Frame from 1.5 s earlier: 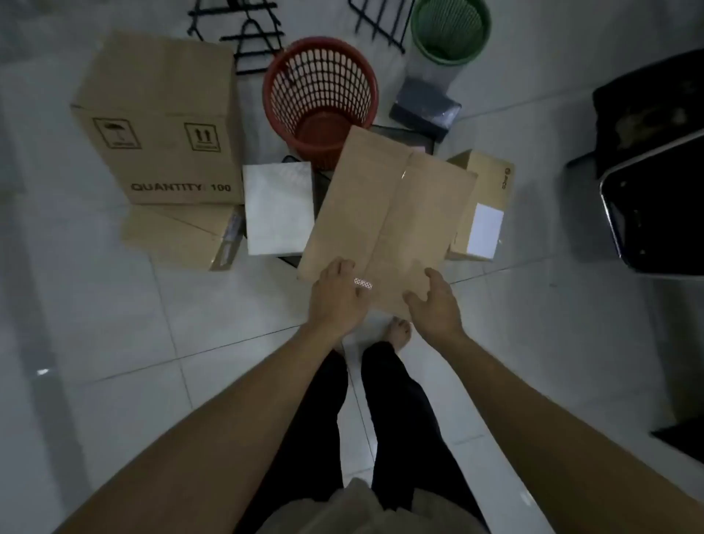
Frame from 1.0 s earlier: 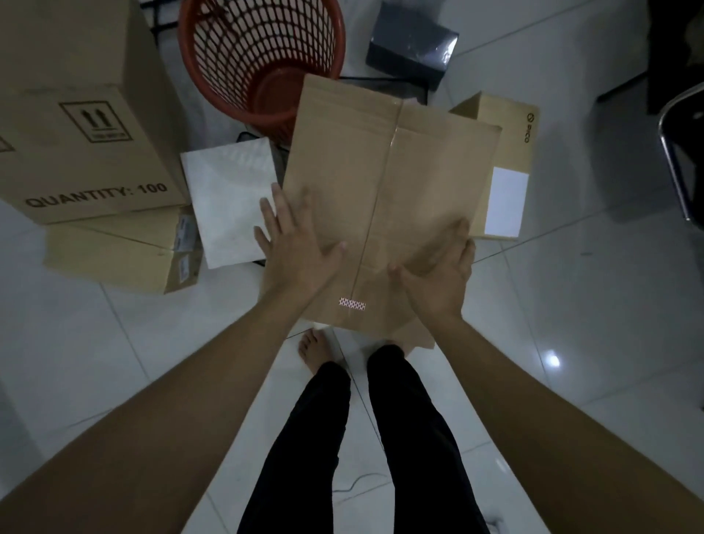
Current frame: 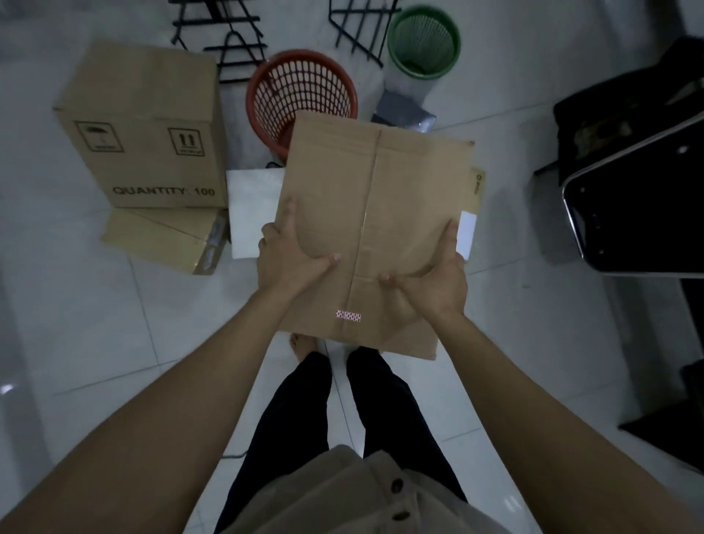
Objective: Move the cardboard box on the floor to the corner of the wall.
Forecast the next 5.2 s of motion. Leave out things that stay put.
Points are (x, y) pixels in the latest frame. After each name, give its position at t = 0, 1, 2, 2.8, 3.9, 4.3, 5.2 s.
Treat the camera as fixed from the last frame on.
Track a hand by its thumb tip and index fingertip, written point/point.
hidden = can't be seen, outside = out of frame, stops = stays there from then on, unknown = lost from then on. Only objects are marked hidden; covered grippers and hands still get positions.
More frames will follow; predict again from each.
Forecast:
large cardboard box with small pink label: (372, 231) (193, 443) outside outside outside outside outside
left hand: (342, 254)/(287, 195) outside outside outside outside outside outside
right hand: (382, 274)/(458, 220) (286, 527)/(272, 306) outside outside outside outside outside

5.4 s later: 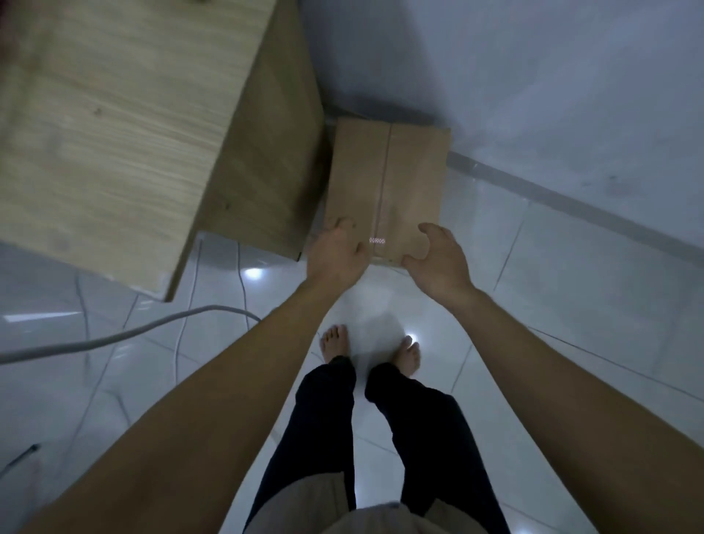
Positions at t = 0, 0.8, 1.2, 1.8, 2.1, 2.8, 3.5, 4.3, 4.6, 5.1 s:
left hand: (360, 242)/(351, 229) (693, 421)/(685, 358) outside outside outside outside outside outside outside outside
right hand: (405, 255)/(424, 224) (671, 501)/outside outside outside outside outside outside outside outside outside

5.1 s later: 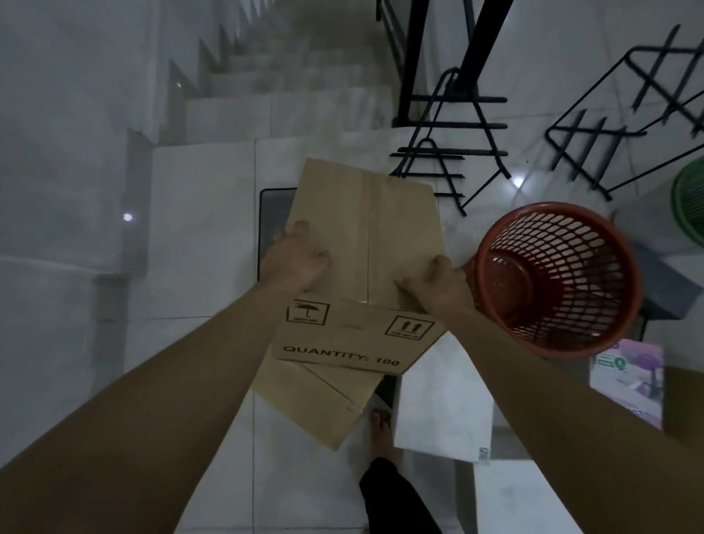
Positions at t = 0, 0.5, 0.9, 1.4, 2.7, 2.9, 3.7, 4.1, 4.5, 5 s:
large cardboard box printed QUANTITY: 100: (365, 262) (353, 271) (309, 318) outside hidden hidden hidden outside outside outside
left hand: (331, 249)/(306, 220) (317, 291)/(274, 244) (233, 408)/(154, 345) unknown
right hand: (396, 276)/(433, 260) (381, 310)/(434, 267) (332, 420)/(411, 313) unknown

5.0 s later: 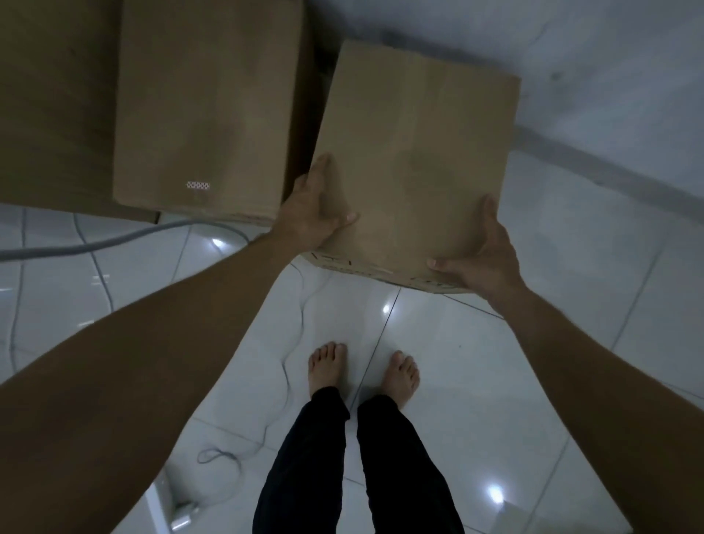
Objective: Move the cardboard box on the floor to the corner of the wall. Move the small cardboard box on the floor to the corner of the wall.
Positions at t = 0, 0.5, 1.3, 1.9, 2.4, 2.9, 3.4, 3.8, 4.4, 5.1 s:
large cardboard box printed QUANTITY: 100: (412, 167) (410, 161) (384, 170) stops
left hand: (357, 216)/(322, 153) (330, 230)/(317, 194) unknown
right hand: (428, 261)/(493, 199) (413, 269)/(458, 221) outside unknown

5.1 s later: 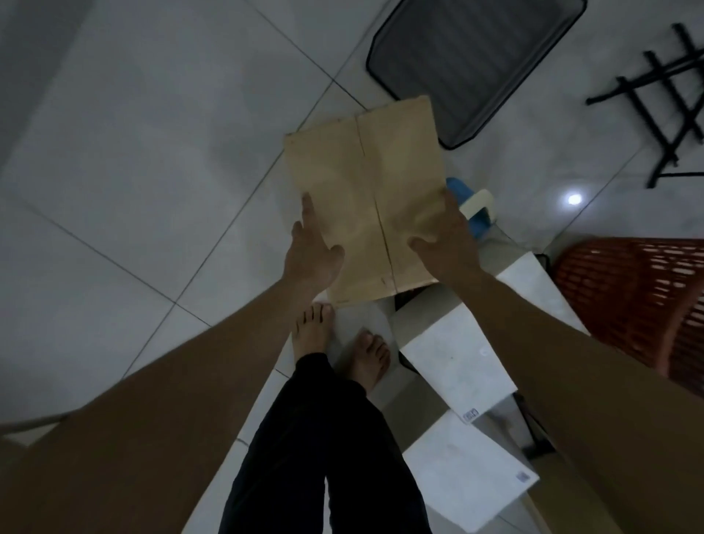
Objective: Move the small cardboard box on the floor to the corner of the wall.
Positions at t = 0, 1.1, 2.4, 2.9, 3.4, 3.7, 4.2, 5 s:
small taped cardboard box: (372, 200) (152, 208) outside (11, 362) outside stops
left hand: (336, 246)/(304, 193) (11, 321)/outside outside (122, 443)/(120, 433) outside outside unknown
right hand: (410, 237)/(449, 191) (134, 326)/(133, 112) outside outside outside outside unknown

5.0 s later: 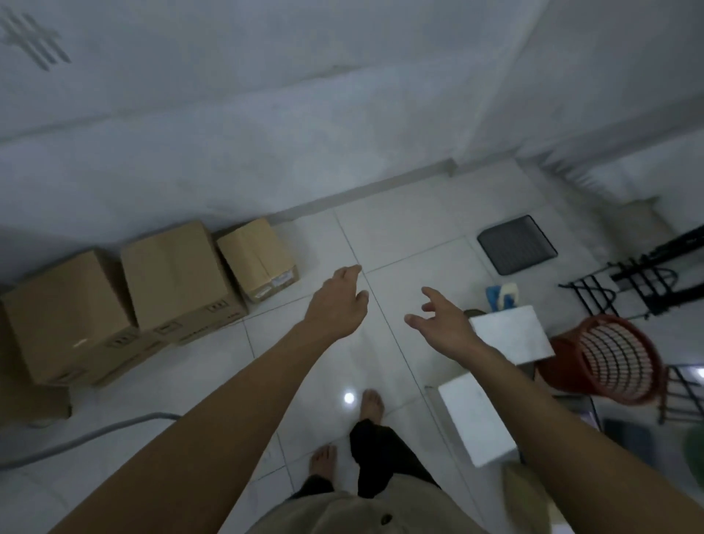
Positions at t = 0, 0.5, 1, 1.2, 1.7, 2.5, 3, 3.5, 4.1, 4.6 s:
small PICO cardboard box with white label: (530, 501) (530, 501) (530, 501) (530, 501) (530, 501) (530, 501) (530, 501) outside outside outside
left hand: (364, 289)/(357, 264) (462, 400)/(461, 365) outside outside outside outside (613, 524)/(618, 504) (590, 522)/(605, 500) outside/(655, 504) outside/(701, 489)
right hand: (405, 313)/(424, 287) (500, 455)/(526, 431) outside outside outside outside outside outside outside outside

